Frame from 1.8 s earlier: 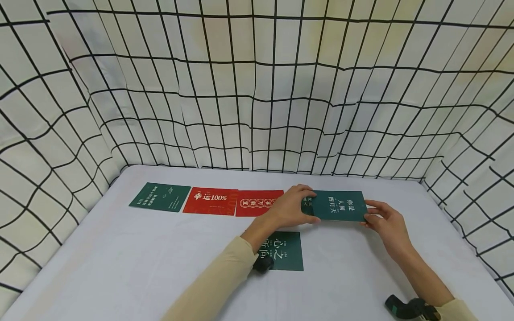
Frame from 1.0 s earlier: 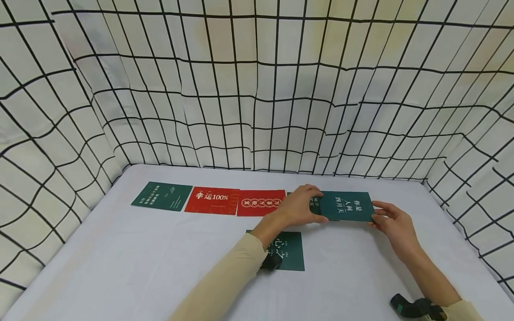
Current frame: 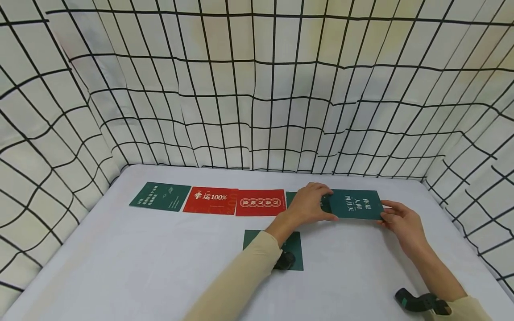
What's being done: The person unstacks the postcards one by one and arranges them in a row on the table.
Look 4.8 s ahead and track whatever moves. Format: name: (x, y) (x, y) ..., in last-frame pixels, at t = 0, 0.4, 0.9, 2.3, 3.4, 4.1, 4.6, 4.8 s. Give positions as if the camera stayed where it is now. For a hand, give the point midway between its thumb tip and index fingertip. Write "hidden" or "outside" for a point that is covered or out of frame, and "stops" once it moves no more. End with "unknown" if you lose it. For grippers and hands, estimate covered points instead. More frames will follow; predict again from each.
left hand: (324, 204) (326, 203) (328, 203) (330, 205) (317, 206) (300, 214) (285, 218) (279, 220)
right hand: (371, 206) (373, 207) (375, 207) (376, 209) (344, 202) (327, 208) (312, 214) (307, 215)

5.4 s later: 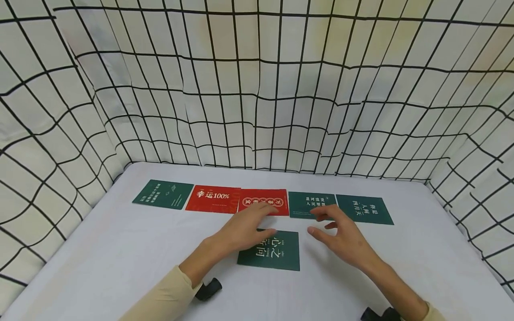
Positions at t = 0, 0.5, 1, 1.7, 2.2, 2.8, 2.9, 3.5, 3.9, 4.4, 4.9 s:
green postcard with four large white characters (心之所向): (269, 250) (269, 250) (269, 248) (269, 249) (269, 250) (272, 250) (272, 250) (278, 244) (281, 235) (286, 224) (292, 218)
left hand: (267, 222) (262, 231) (258, 239) (254, 248) (254, 248) (255, 248) (255, 248) (258, 243) (261, 235) (263, 228) (269, 222)
right hand: (299, 220) (287, 231) (275, 244) (272, 253) (271, 254) (274, 247) (275, 246) (281, 241) (284, 233) (294, 215) (306, 209)

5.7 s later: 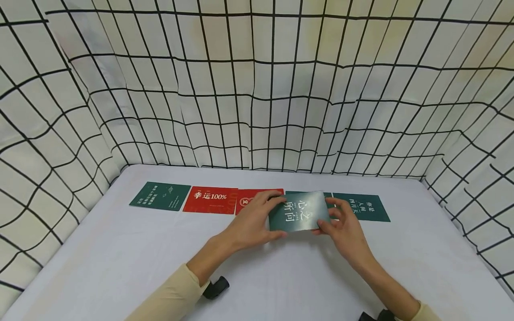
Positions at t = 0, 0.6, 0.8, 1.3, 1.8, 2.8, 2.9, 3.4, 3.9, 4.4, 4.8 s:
green postcard with four large white characters (心之所向): (299, 211) (311, 205) (316, 203) (322, 201) (328, 201) (339, 197) (341, 197) (346, 196) (353, 197) (356, 196) (360, 196)
left hand: (277, 216) (279, 207) (281, 206) (285, 204) (291, 204) (303, 200) (304, 200) (310, 199) (318, 199) (320, 200) (325, 200)
right hand: (311, 210) (323, 204) (329, 202) (335, 201) (340, 201) (353, 198) (354, 198) (359, 200) (364, 201) (367, 201) (370, 200)

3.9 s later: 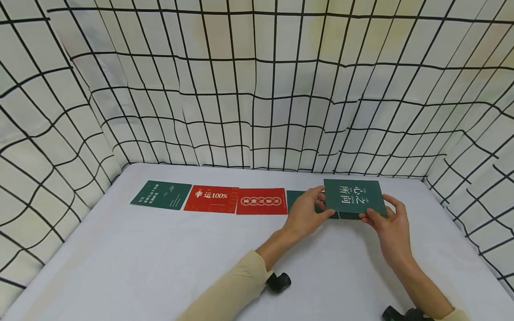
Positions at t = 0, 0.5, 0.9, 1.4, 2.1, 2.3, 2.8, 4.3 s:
green postcard with four large white characters (心之所向): (354, 197) (357, 196) (361, 196) (368, 196) (376, 197) (379, 197) (385, 198) (410, 202)
left hand: (319, 199) (321, 199) (326, 199) (331, 202) (342, 205) (345, 206) (353, 208) (380, 218)
right hand: (366, 201) (368, 200) (372, 200) (379, 200) (387, 202) (389, 202) (397, 204) (422, 209)

